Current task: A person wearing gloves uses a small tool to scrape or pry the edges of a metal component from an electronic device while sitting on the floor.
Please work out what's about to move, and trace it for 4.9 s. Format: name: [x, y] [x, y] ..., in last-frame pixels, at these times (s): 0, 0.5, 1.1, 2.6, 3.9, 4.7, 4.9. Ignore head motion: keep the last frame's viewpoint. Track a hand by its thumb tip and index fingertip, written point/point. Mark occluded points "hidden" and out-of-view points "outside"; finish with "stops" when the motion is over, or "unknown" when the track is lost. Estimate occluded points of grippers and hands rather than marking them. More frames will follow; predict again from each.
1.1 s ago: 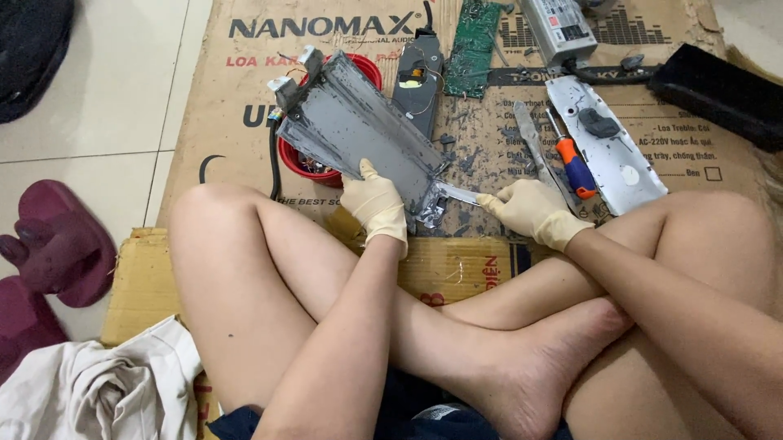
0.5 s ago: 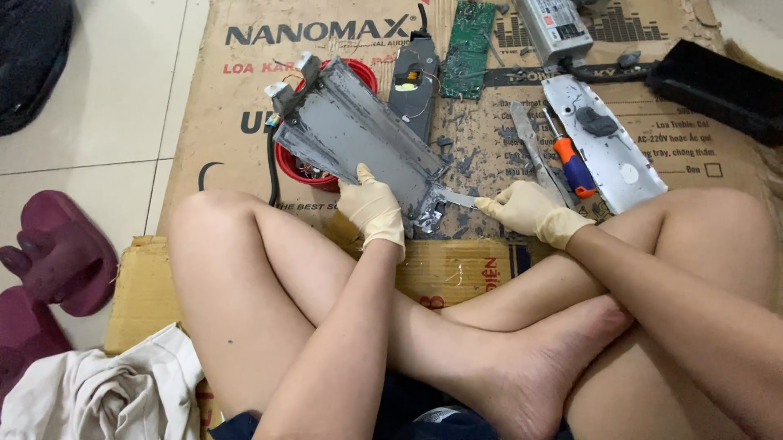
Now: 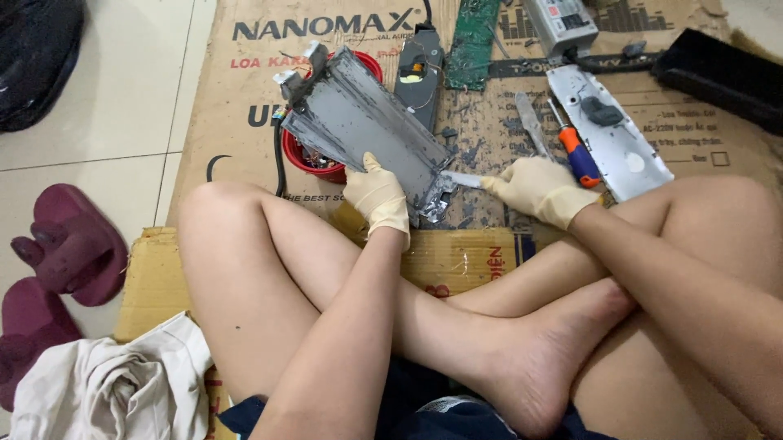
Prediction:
gray metal device casing: [363, 128] [380, 77] [421, 88] [358, 109] [359, 112] [360, 111] [359, 106]
yellow-handled knife: [475, 181] [533, 125] [532, 130] [468, 175] [472, 186] [472, 186] [469, 200]
left hand: [369, 155]/[355, 166] [386, 119]/[372, 128] [417, 133]/[411, 137] [372, 148]/[346, 150] stops
right hand: [485, 184]/[503, 199] [527, 144]/[540, 159] [531, 151]/[538, 155] [473, 180]/[496, 188] [481, 194]/[506, 191] [480, 194]/[502, 190] [479, 205]/[497, 202]

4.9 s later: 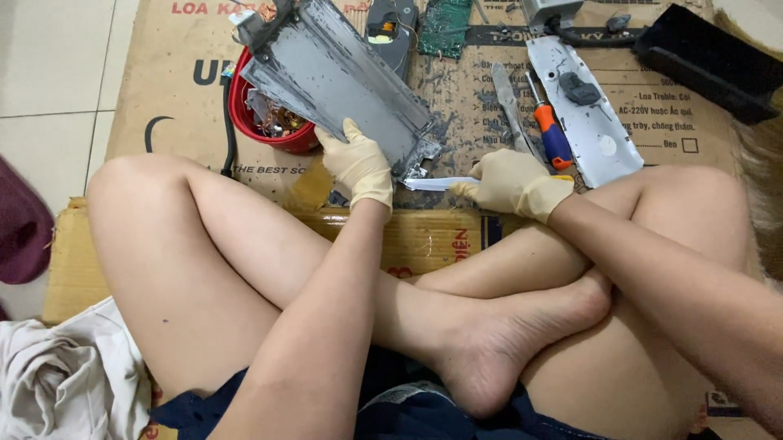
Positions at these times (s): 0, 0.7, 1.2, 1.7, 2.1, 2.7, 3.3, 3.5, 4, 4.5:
yellow-handled knife: [448, 185] [442, 167] [437, 170] [441, 169] [441, 169] [450, 193] [448, 184] [450, 182] [452, 171] [458, 197]
right hand: [457, 190]/[475, 188] [446, 174]/[472, 174] [449, 175]/[472, 177] [451, 176]/[474, 171] [452, 180]/[471, 174] [455, 203]/[472, 196] [463, 187]/[485, 182] [459, 187]/[484, 183] [464, 182]/[478, 169] [467, 201]/[484, 193]

